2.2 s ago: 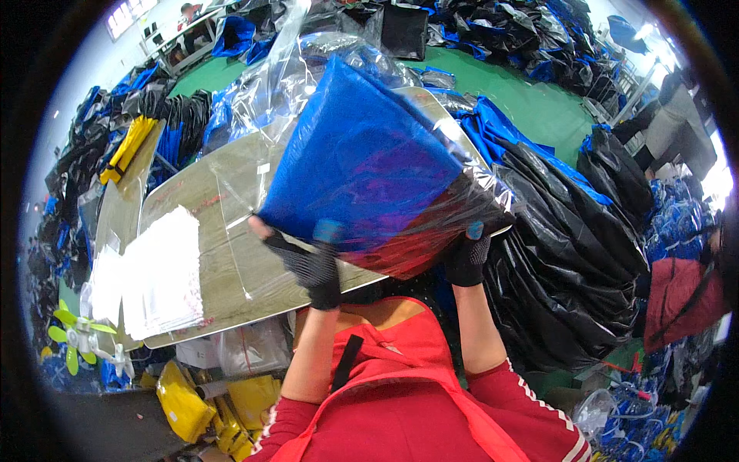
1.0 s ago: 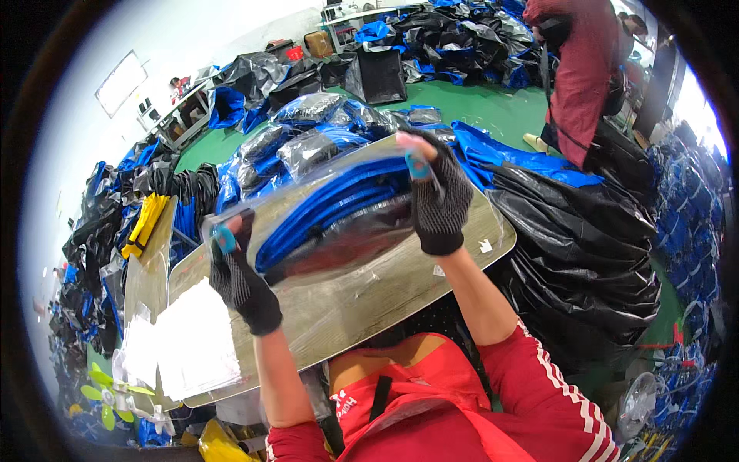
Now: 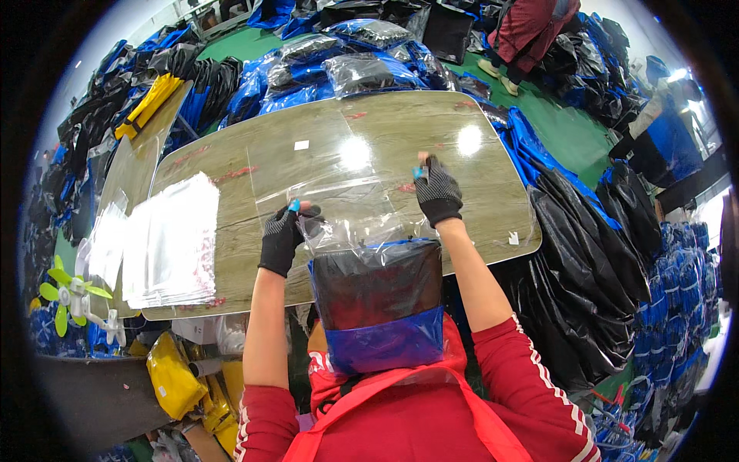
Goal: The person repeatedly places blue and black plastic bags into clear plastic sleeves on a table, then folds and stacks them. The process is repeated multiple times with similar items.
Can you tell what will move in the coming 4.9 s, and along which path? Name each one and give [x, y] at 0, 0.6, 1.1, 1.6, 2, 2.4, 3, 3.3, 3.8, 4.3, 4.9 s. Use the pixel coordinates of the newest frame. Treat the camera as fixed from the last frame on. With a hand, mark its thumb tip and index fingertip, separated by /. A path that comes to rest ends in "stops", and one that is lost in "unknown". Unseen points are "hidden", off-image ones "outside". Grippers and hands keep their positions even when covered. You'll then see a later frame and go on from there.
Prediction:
folded blue and black bag: [379, 306] [377, 303] [378, 301] [383, 300] [391, 305] [353, 46] [346, 59] stops
clear plastic sleeve: [375, 283] [375, 287] [374, 276] [381, 292] [387, 295] [352, 46] [346, 59] stops
large blue and black bag with handle: [572, 214] [572, 214] [572, 214] [572, 214] [572, 214] [591, 197] [463, 239] [457, 239] [375, 226] [365, 266] [368, 217]
left hand: [291, 206]/[308, 207] [309, 198]/[322, 195] [288, 193]/[299, 196] [263, 253]/[266, 235] [318, 266]/[318, 249] [287, 133]/[306, 127] [337, 147]/[339, 153] [291, 171]/[283, 156] [183, 241]/[191, 243] [168, 254]/[170, 262] [318, 240]/[317, 212]
right hand: [416, 169]/[418, 163] [343, 175]/[345, 172] [434, 178]/[423, 175] [486, 246]/[471, 228] [504, 212]/[508, 192] [591, 174]/[593, 177] [565, 306]/[570, 300] [598, 241]/[605, 242] [561, 150]/[555, 145] [524, 200]/[529, 191] [468, 120]/[472, 111]

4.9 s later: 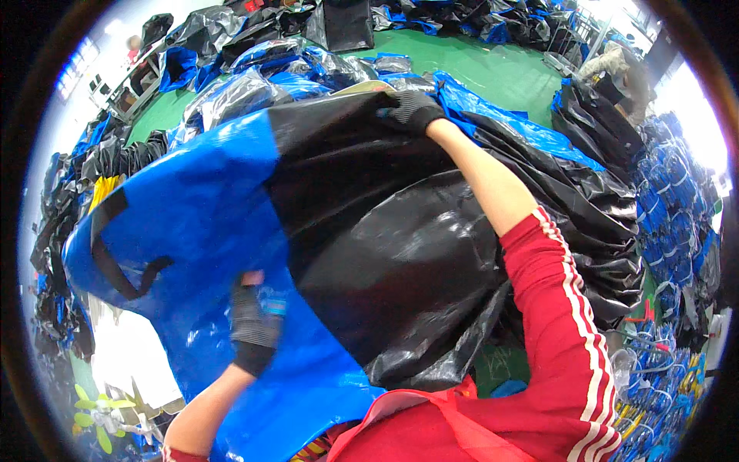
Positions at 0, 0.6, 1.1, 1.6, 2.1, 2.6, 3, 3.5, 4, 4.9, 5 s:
large blue and black bag with handle: [306, 260] [297, 236] [327, 242] [316, 280] [330, 299] [311, 265] [320, 261] [343, 272] [330, 265] [298, 256] [298, 258]
left hand: [270, 300]/[257, 275] [384, 227]/[377, 202] [398, 211]/[375, 171] [413, 238]/[403, 208] [235, 461]/[235, 451] [300, 329]/[275, 291] [311, 256]/[296, 219] [358, 266]/[358, 232] [387, 246]/[387, 215] [342, 316]/[318, 280] [331, 325]/[306, 291]
right hand: [370, 113]/[375, 100] [410, 136]/[434, 102] [469, 181]/[484, 162] [406, 206]/[392, 172] [410, 190]/[414, 153] [373, 135]/[375, 108] [283, 97]/[275, 80] [486, 234]/[506, 226] [494, 284]/[482, 272] [320, 74]/[325, 42] [313, 76]/[317, 49]

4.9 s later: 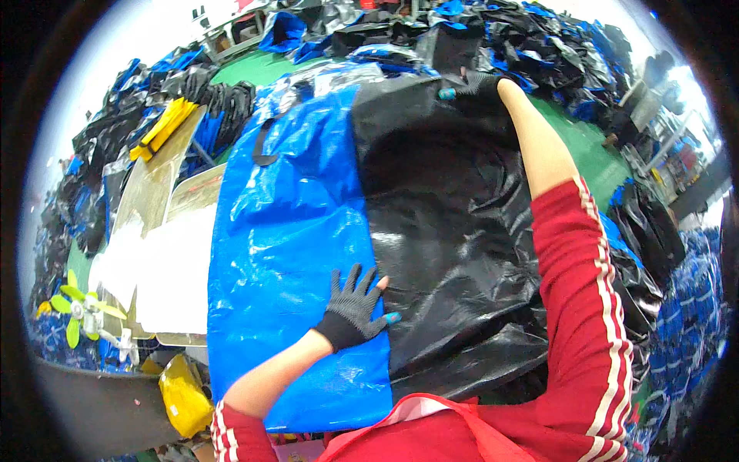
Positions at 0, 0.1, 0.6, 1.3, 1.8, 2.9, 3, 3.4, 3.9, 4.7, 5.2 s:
large blue and black bag with handle: [372, 248] [369, 250] [390, 260] [394, 266] [402, 250] [432, 267] [421, 269] [396, 284] [380, 276] [387, 282] [391, 284]
left hand: [392, 317]/[382, 277] [378, 322]/[365, 283] [316, 280]/[303, 248] [396, 396]/[393, 371] [399, 322]/[409, 295] [488, 293]/[498, 274] [446, 297]/[453, 277] [367, 301]/[383, 283] [233, 353]/[230, 345] [205, 303]/[202, 311] [275, 280]/[262, 254]
right hand: [448, 98]/[458, 71] [441, 97]/[448, 74] [516, 276]/[494, 262] [507, 301]/[479, 279] [446, 225]/[445, 201] [511, 269]/[516, 260] [491, 232]/[494, 229] [465, 236]/[474, 226] [470, 226]/[484, 222] [480, 237]/[492, 232] [478, 235]/[494, 232]

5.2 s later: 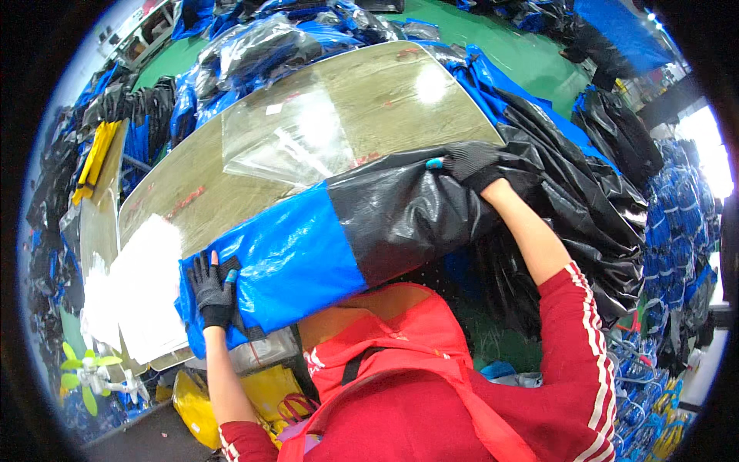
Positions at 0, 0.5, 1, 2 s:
large blue and black bag with handle: [344, 237] [343, 231] [352, 229] [310, 278]
left hand: [230, 268]/[210, 246] [390, 224]/[376, 190] [431, 218]/[407, 171] [219, 326]/[187, 312]
right hand: [428, 162]/[446, 155] [466, 172]/[465, 151] [496, 180]/[503, 165] [319, 261]/[317, 215]

